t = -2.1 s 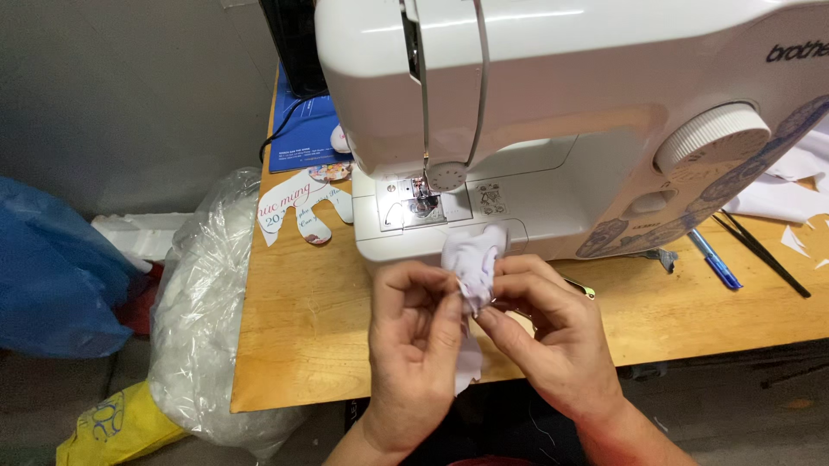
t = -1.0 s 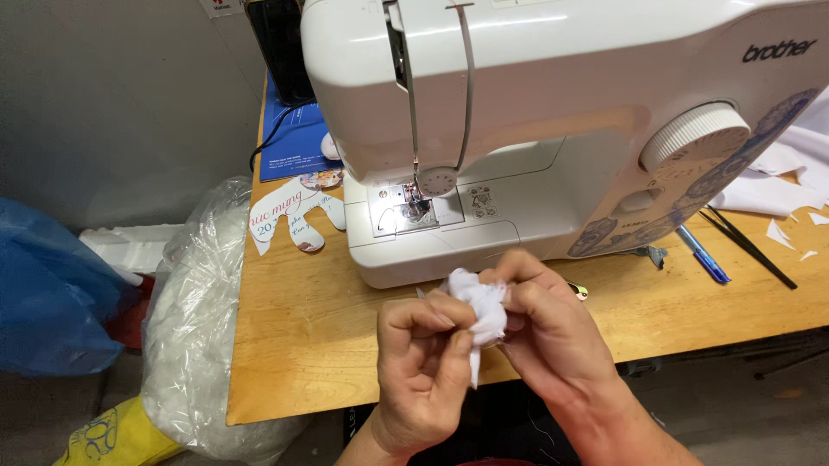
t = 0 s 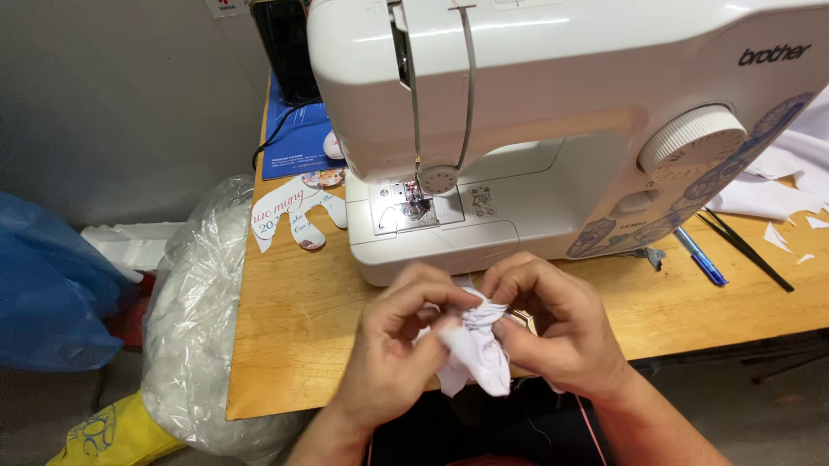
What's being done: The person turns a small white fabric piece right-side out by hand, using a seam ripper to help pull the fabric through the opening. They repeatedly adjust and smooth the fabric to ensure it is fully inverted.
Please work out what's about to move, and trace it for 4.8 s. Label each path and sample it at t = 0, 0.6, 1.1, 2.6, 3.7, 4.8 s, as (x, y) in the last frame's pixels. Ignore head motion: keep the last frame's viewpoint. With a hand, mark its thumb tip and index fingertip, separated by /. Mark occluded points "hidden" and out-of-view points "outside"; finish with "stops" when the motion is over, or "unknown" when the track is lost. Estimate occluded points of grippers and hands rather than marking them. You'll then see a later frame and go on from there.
small white sewn fabric piece: (474, 339) (478, 342) (476, 337) (479, 341) (494, 353) (476, 325)
left hand: (456, 320)/(476, 306) (459, 340)/(453, 316) (438, 330)/(453, 284) (454, 327)/(452, 321) (476, 340)/(478, 327) (497, 324)/(466, 308)
right hand: (494, 323)/(503, 308) (503, 317)/(484, 308) (500, 321)/(480, 299) (487, 335)/(501, 325) (514, 309)/(507, 277) (521, 287)/(515, 284)

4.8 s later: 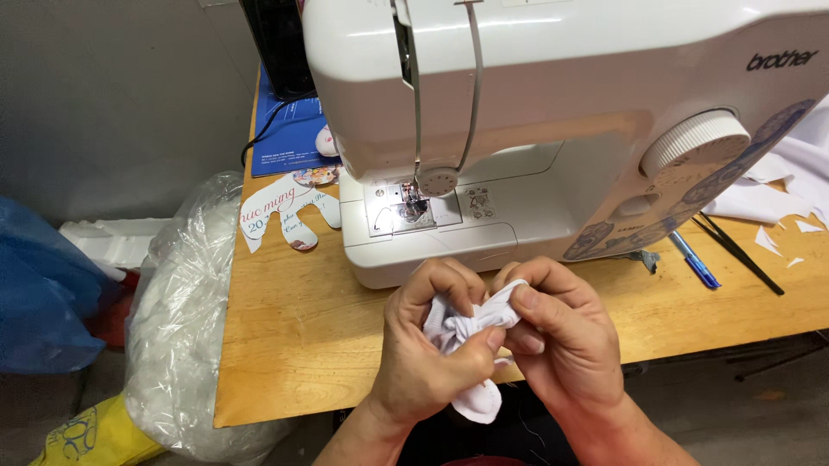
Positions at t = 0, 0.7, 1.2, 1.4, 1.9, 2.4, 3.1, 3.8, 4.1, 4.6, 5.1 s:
small white sewn fabric piece: (474, 334) (485, 316) (490, 310) (477, 301) (469, 311) (499, 317) (515, 303) (531, 287) (608, 262) (563, 267) (585, 263)
left hand: (496, 334)/(465, 318) (521, 332)/(491, 299) (533, 307)/(460, 307) (503, 302)/(460, 297) (490, 320)/(451, 308) (518, 335)/(480, 316) (504, 337)/(457, 319) (495, 312)/(497, 288) (434, 310)/(415, 309) (504, 318)/(507, 292) (501, 324)/(506, 301)
right hand: (520, 294)/(514, 291) (529, 272)/(527, 272) (521, 264)/(516, 267) (529, 254)/(521, 260) (532, 274)/(525, 278) (526, 293)/(544, 292) (552, 274)/(573, 275) (575, 269)/(597, 267) (671, 238)/(695, 224) (604, 244)/(622, 246) (559, 260)/(564, 266)

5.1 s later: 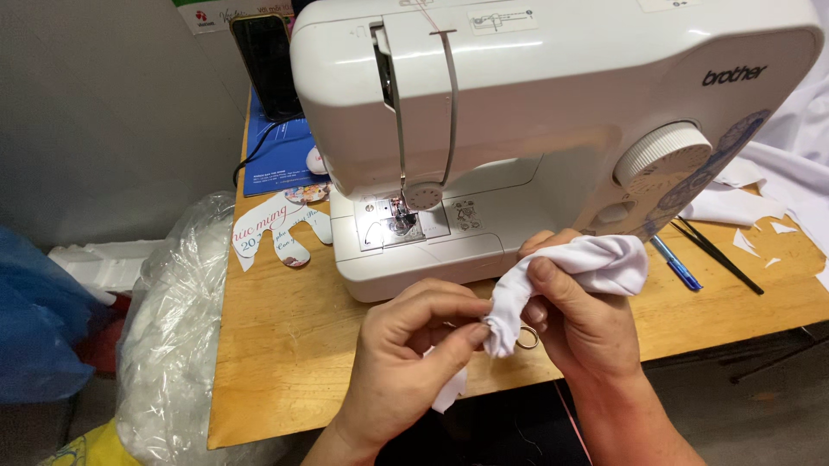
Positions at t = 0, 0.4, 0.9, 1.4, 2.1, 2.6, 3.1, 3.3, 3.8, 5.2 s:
small white sewn fabric piece: (563, 269) (541, 265) (530, 269) (521, 289) (507, 291) (504, 307) (481, 293) (471, 271) (485, 262) (480, 262)
left hand: (487, 331)/(490, 309) (467, 324)/(460, 317) (398, 317)/(390, 301) (459, 318)/(473, 289) (483, 286)/(486, 301) (462, 295)/(478, 321) (443, 276)/(458, 293) (433, 281)/(411, 266) (472, 295)/(483, 284) (459, 283)/(460, 288)
right hand: (540, 268)/(545, 273) (536, 271)/(548, 264) (580, 243)/(567, 222) (545, 277)/(573, 272) (533, 253)/(509, 248) (536, 251)/(522, 253) (576, 230)/(541, 259) (484, 312)/(505, 293) (514, 270)/(509, 277) (492, 290)/(502, 297)

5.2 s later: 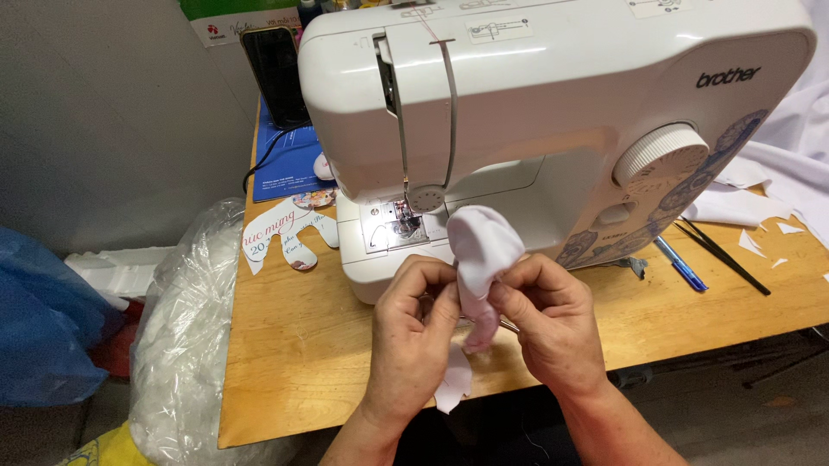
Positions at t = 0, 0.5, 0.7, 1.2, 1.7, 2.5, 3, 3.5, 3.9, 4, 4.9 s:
small white sewn fabric piece: (482, 263) (467, 259) (459, 259) (432, 252) (426, 253) (464, 288) (448, 278) (469, 305) (483, 296) (486, 289) (487, 307)
left hand: (461, 282)/(462, 288) (422, 276)/(430, 274) (405, 273)/(408, 273) (391, 271)/(396, 265) (361, 261)/(363, 255) (404, 294)/(414, 295) (444, 299)/(430, 294) (431, 277)/(411, 285) (441, 283)/(432, 291) (420, 281)/(439, 283) (471, 304)/(468, 305)
right hand: (494, 290)/(504, 296) (501, 271)/(498, 288) (496, 273)/(495, 294) (470, 308)/(478, 322) (485, 319)/(496, 331) (506, 285)/(504, 265) (462, 329)/(479, 270) (496, 292)/(480, 285) (478, 317)/(481, 272) (495, 303)/(500, 270) (529, 302)/(543, 282)

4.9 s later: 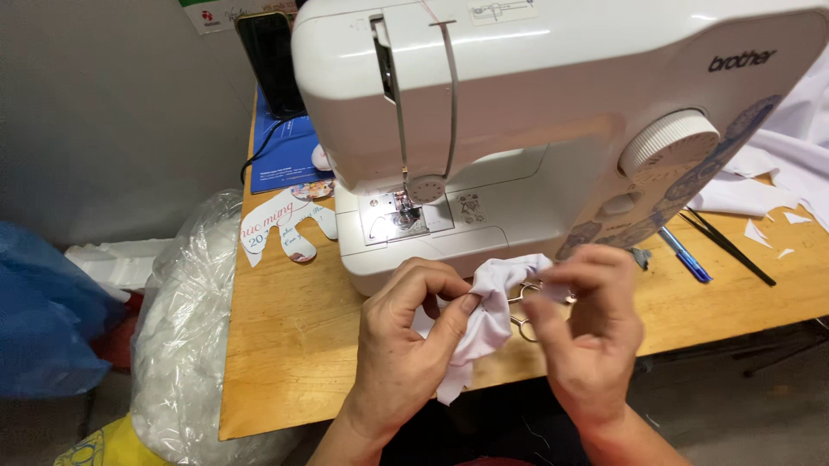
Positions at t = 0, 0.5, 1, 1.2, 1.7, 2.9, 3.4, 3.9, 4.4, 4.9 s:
small white sewn fabric piece: (488, 300) (494, 282) (500, 290) (488, 294) (477, 306) (494, 261) (496, 271) (497, 280) (476, 291) (452, 281)
left hand: (471, 298)/(469, 298) (478, 290)/(476, 299) (478, 286)/(481, 283) (461, 291)/(462, 278) (459, 293)/(442, 271) (476, 281)/(471, 282) (482, 279)/(481, 290) (482, 282)/(474, 271) (468, 281)/(455, 249) (442, 287)/(430, 244)
right hand: (531, 295)/(546, 274) (517, 288)/(508, 287) (505, 307)/(510, 306) (497, 321)/(507, 316) (507, 315)/(510, 321) (498, 302)/(504, 291) (517, 282)/(512, 286) (508, 279)/(523, 281) (538, 279)/(542, 267) (523, 324)/(527, 326)

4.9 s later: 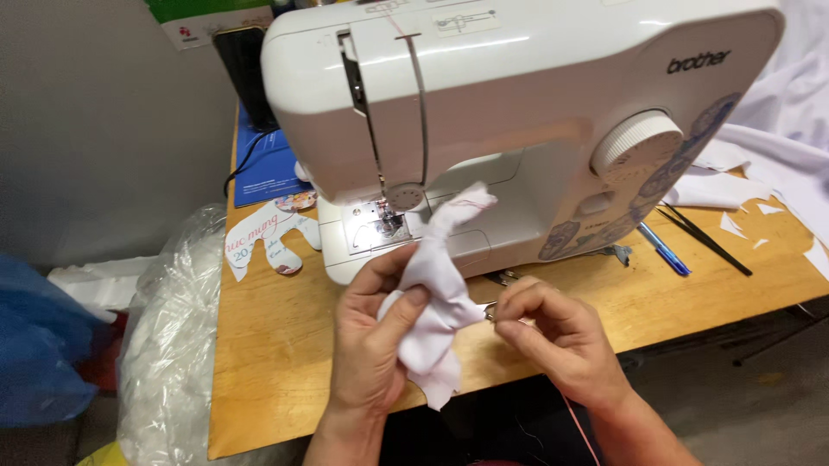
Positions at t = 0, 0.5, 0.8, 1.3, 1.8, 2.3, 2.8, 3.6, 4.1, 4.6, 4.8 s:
small white sewn fabric piece: (434, 287) (412, 279) (410, 282) (408, 285) (403, 292) (404, 289) (430, 297) (456, 294) (455, 272) (455, 252) (453, 245)
thin metal seam ripper tool: (600, 251) (600, 251) (600, 251) (600, 251) (618, 254) (616, 274) (595, 285) (653, 259) (616, 239) (603, 217) (599, 208)
left hand: (424, 294)/(411, 252) (400, 287)/(387, 252) (399, 291)/(385, 252) (399, 298)/(392, 258) (396, 303)/(385, 263) (396, 299)/(387, 259) (421, 310)/(413, 259) (433, 309)/(452, 270) (415, 295)/(445, 251) (455, 263)/(441, 235) (453, 257)/(439, 247)
right hand: (505, 327)/(509, 328) (532, 314)/(541, 315) (544, 301)/(553, 300) (696, 253)/(699, 255) (631, 268)/(636, 260) (626, 283)/(621, 272) (625, 296)/(606, 281) (642, 264)/(649, 259) (604, 244)/(604, 246) (600, 231)/(591, 235) (601, 227)/(596, 233)

